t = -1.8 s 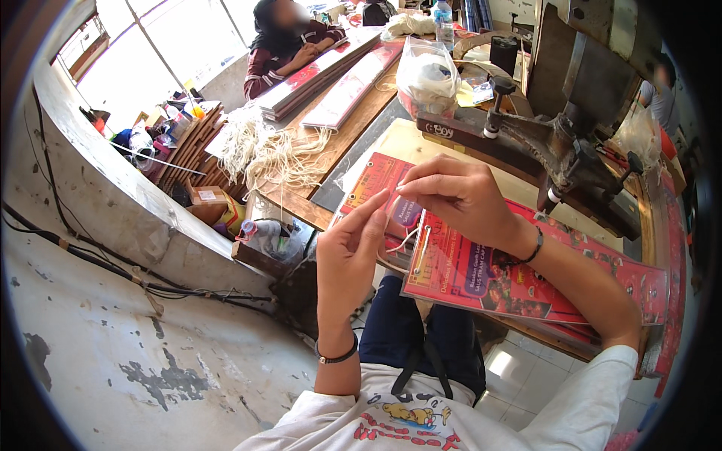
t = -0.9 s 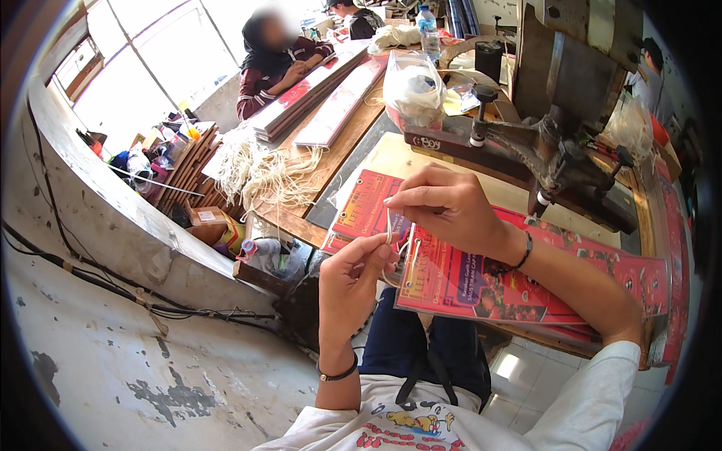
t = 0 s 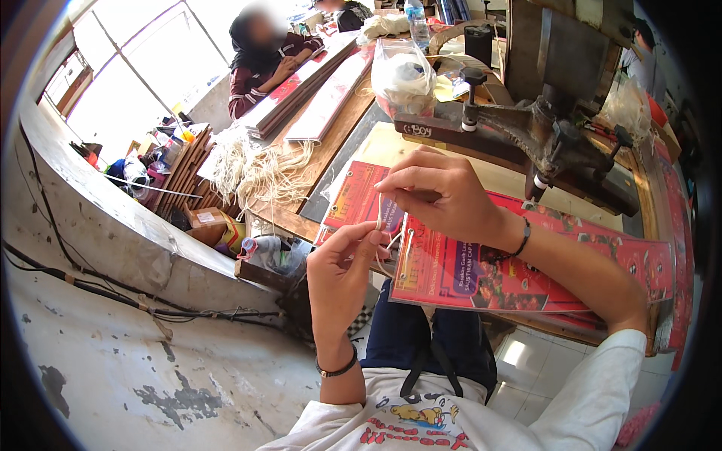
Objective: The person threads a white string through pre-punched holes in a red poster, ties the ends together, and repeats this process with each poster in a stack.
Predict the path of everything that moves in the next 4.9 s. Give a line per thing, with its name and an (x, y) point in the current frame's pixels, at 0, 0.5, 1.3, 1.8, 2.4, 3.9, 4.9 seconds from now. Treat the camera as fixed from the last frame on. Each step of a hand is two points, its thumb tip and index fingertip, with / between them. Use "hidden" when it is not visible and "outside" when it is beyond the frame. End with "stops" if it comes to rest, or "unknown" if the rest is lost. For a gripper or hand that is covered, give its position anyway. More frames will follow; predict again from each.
white string: (380, 220) (382, 235) (385, 240) (380, 242) (386, 245) (390, 238) (391, 241)
left hand: (376, 233)/(378, 222) (374, 232)/(368, 213) (371, 219)/(365, 220) (369, 220)/(366, 222) (371, 222)/(365, 219) (377, 223)/(371, 214) (380, 219)/(379, 212)
right hand: (394, 197)/(382, 187) (389, 211)/(378, 201) (390, 228)/(385, 205) (388, 231)/(379, 216) (389, 229)/(384, 219) (390, 217)/(387, 208) (390, 221)/(390, 211)

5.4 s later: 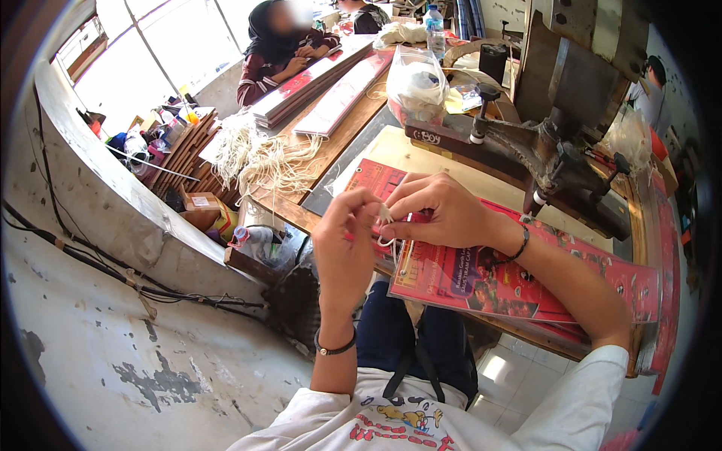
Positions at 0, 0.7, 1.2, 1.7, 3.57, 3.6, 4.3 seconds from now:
long red poster: (526, 288) (528, 289) (541, 283) (558, 314) (640, 333) (652, 328) hidden
white string: (386, 231) (394, 240) (355, 222) hidden (467, 221) (490, 212) hidden
wooden-handled awl: hidden hidden (433, 190) (438, 220) (433, 225) stops
left hand: (374, 203)/(372, 200) (420, 283)/(386, 222) (410, 273)/(426, 254) (416, 286)/(441, 282) (420, 234)/(432, 212) (419, 233)/(431, 211) (411, 234)/(425, 212)
right hand: (390, 237)/(388, 226) (397, 211)/(398, 204) (428, 201)/(429, 176) (501, 301)/(515, 230) unknown

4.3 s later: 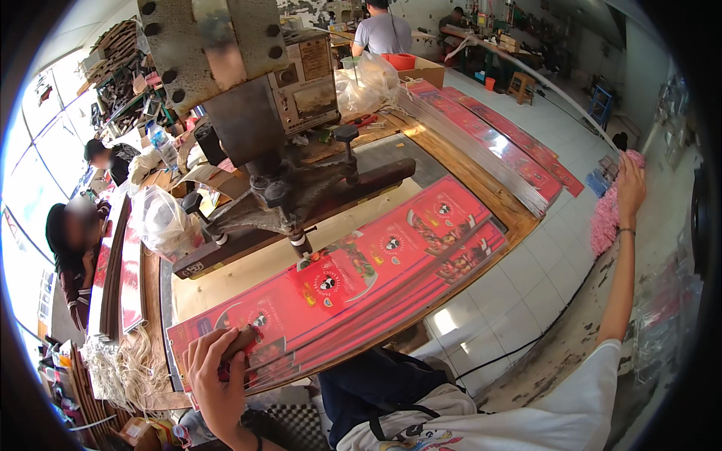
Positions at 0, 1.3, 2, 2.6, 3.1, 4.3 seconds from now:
long red poster: (547, 85) (431, 151) stops
wooden-handled awl: (239, 342) (236, 339) (231, 345) (226, 350) (224, 349) (207, 302)
white string: hidden hidden hidden hidden (147, 349) (205, 324)
left hand: (241, 357)/(232, 334) (232, 354)/(221, 337) (230, 362)/(216, 347) (153, 352)/(140, 338) (148, 343)/(146, 341) (171, 341)/(167, 336)
right hand: (622, 162)/(624, 150) (576, 146)/(573, 140) (232, 383)/(190, 365) (235, 360)/(217, 348) (234, 358)/(215, 349) (205, 343)/(227, 317)

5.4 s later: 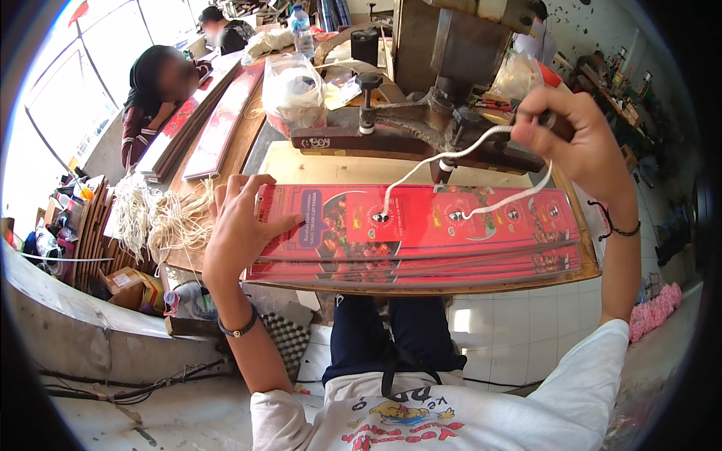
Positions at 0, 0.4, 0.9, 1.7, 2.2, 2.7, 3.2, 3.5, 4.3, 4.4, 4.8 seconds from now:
long red poster: (417, 216) (415, 225) (400, 222) (386, 212) (414, 221) (407, 221) (401, 219) (396, 227) (388, 240) (388, 242) (392, 246)
wooden-handled awl: (553, 122) (530, 179) (445, 204) (303, 200) (305, 194) (306, 190) (307, 186) (309, 185) (279, 179) (280, 186) (278, 191)
white string: (496, 130) (487, 203) (429, 211) (347, 243) (356, 241) (351, 242) (352, 242) (349, 243) (337, 230) (338, 232) (343, 234)
left hand: (298, 221)/(268, 185) (296, 216)/(264, 191) (248, 230)/(246, 215) (244, 221)/(260, 210) (253, 202)/(258, 195) (252, 193)/(254, 190) (255, 176)/(254, 191) (245, 192)/(251, 181) (263, 209)/(258, 194) stops
right hand: (514, 132)/(524, 132) (507, 191)/(509, 179) (433, 213)/(430, 202) (282, 210)/(282, 202) (282, 205)/(277, 191) (282, 201)/(280, 186) (282, 196)/(281, 181) (281, 195)/(279, 175) (265, 191)/(261, 182) (267, 195)/(262, 185) (271, 201)/(260, 191)

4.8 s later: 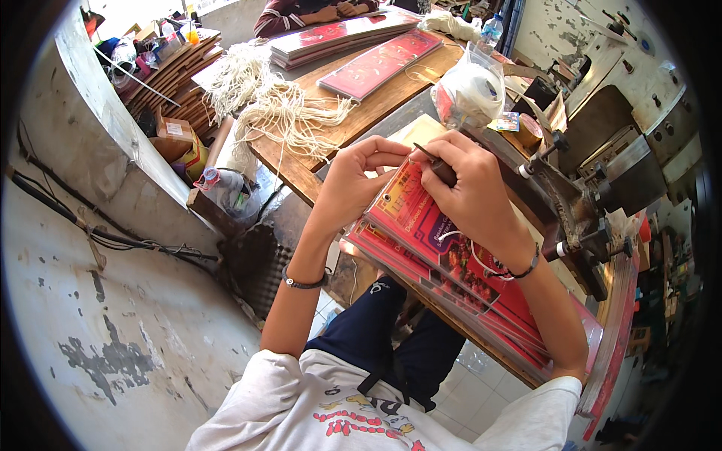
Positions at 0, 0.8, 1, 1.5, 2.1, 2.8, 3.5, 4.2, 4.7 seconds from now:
long red poster: (499, 286) (497, 289) (499, 289) (497, 285) (502, 261) (506, 269) stops
wooden-handled awl: (440, 167) (439, 165) (435, 166) (432, 171) (460, 161) (511, 162) (470, 185) (661, 140) (443, 193)
white string: (469, 248) (469, 250) (470, 253) (469, 253) (400, 166) (465, 218) (429, 177) (514, 144) (368, 181)
left hand: (406, 173)/(406, 152) (403, 171)/(399, 140) (402, 171)/(399, 137) (401, 169)/(400, 142) (347, 139)/(340, 128) (395, 166)/(404, 156) (316, 146)/(314, 139) (333, 177)/(340, 171) (305, 177)/(306, 170)
right hand: (427, 170)/(423, 153) (429, 164)/(426, 151) (424, 166)/(423, 152) (420, 166)/(415, 151) (442, 163)/(437, 149) (488, 168)/(491, 165) (453, 188)/(452, 178) (656, 102)/(655, 83) (418, 181)/(415, 166)

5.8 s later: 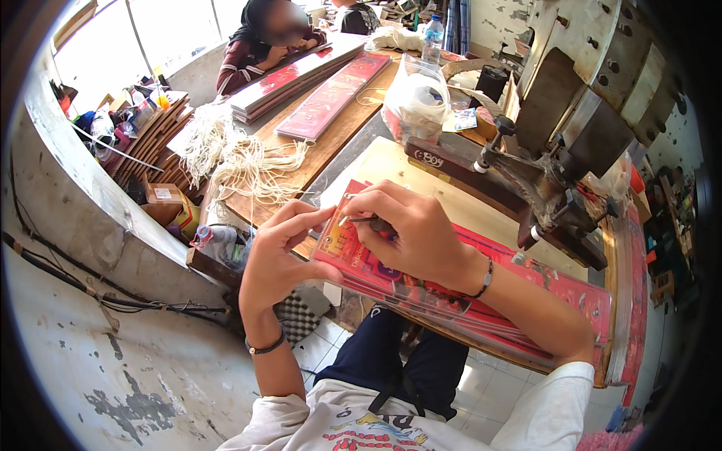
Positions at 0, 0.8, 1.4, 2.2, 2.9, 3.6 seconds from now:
long red poster: (479, 271) (441, 276) (440, 276) (446, 281) (447, 280) (468, 274)
wooden-handled awl: (379, 225) (362, 247) (346, 261) (347, 263) (353, 257) (378, 247)
white string: (345, 220) (356, 203) (387, 210) (393, 211) (392, 203) (345, 241)
left hand: (346, 280)/(333, 210) (349, 275)/(330, 232) (324, 263)/(319, 230) (324, 287)/(319, 253) (331, 281)/(327, 250) (321, 258)/(317, 247)
right hand: (360, 226)/(354, 209) (356, 255)/(340, 235) (344, 263)/(328, 252) (349, 265)/(333, 253) (347, 261)/(334, 250) (359, 251)/(344, 220)

